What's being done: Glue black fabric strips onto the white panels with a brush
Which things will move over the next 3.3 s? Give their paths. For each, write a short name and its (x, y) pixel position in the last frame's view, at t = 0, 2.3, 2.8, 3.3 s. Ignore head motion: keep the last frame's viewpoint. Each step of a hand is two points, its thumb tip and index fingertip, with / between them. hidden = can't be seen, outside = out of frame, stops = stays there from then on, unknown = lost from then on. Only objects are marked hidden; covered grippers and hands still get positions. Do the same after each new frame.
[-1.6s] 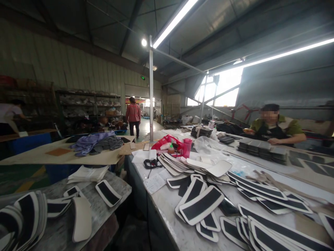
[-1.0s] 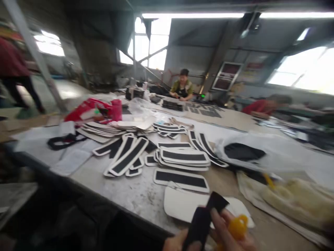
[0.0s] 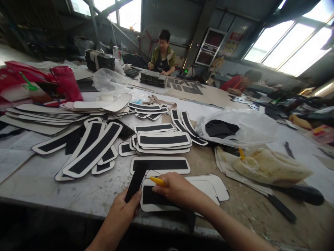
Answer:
yellow-handled glue brush: (161, 183) (225, 192) (268, 222) outside
bunch of black fabric strips: (136, 181) hidden hidden (121, 197)
black fabric strip: (166, 197) (174, 196) (180, 200) (185, 223)
white rounded panel: (178, 195) (175, 196) (181, 202) (188, 227)
right hand: (156, 190)/(161, 194) (219, 191)/(223, 196) (250, 189)/(237, 203) (261, 228)/(249, 229)

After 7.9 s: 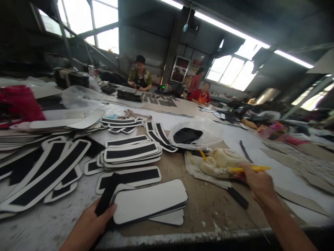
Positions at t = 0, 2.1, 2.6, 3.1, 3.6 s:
yellow-handled glue brush: (243, 169) (186, 189) (195, 191) (257, 219) (269, 213)
bunch of black fabric strips: (108, 195) (101, 206) (99, 205) (99, 203) (96, 205)
white rounded panel: (150, 200) (145, 204) (148, 203) (207, 193) (213, 204)
left hand: (116, 206)/(111, 212) (113, 209)/(108, 218) (113, 208)/(108, 213) (112, 208)/(108, 212) (107, 212)/(105, 216)
right hand: (238, 161)/(238, 168) (184, 188)/(181, 183) (183, 180)/(187, 189) (239, 194)/(244, 198) (250, 199)/(256, 211)

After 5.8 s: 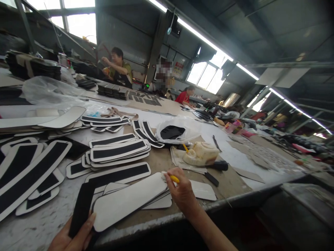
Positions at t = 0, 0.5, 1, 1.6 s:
yellow-handled glue brush: (172, 178) (208, 176) (198, 177) (200, 179)
right hand: (168, 175)/(166, 177) (207, 170)/(205, 174) (202, 168)/(199, 173) (202, 171)/(199, 176)

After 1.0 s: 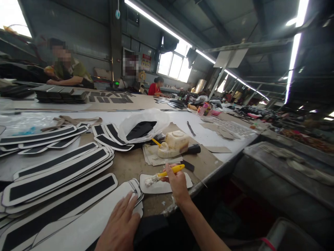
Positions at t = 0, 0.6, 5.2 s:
left hand: (130, 227)/(138, 223) (147, 205)/(152, 207) unknown

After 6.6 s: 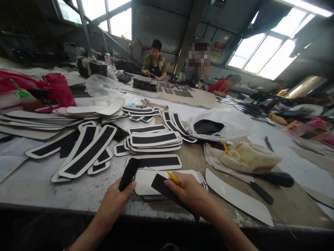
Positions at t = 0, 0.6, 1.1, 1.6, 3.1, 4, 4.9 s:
yellow-handled glue brush: (175, 180) (151, 170) (150, 172) (149, 170) (151, 168) (199, 176) (194, 178)
bunch of black fabric strips: (129, 174) (129, 172) (134, 170) (131, 170) (131, 170) hidden (129, 174)
black fabric strip: (171, 193) (160, 182) (161, 186) (160, 184) (160, 182) (162, 183) (162, 185)
left hand: (138, 181)/(134, 183) (137, 177)/(136, 179) (141, 176)/(139, 176) (138, 174)/(138, 179) (138, 173)/(138, 178) unknown
right hand: (167, 182)/(174, 190) (149, 177)/(153, 180) (148, 179)/(151, 178) (149, 179)/(153, 179) (148, 177)/(154, 180) (193, 181)/(197, 186) (189, 180)/(195, 181)

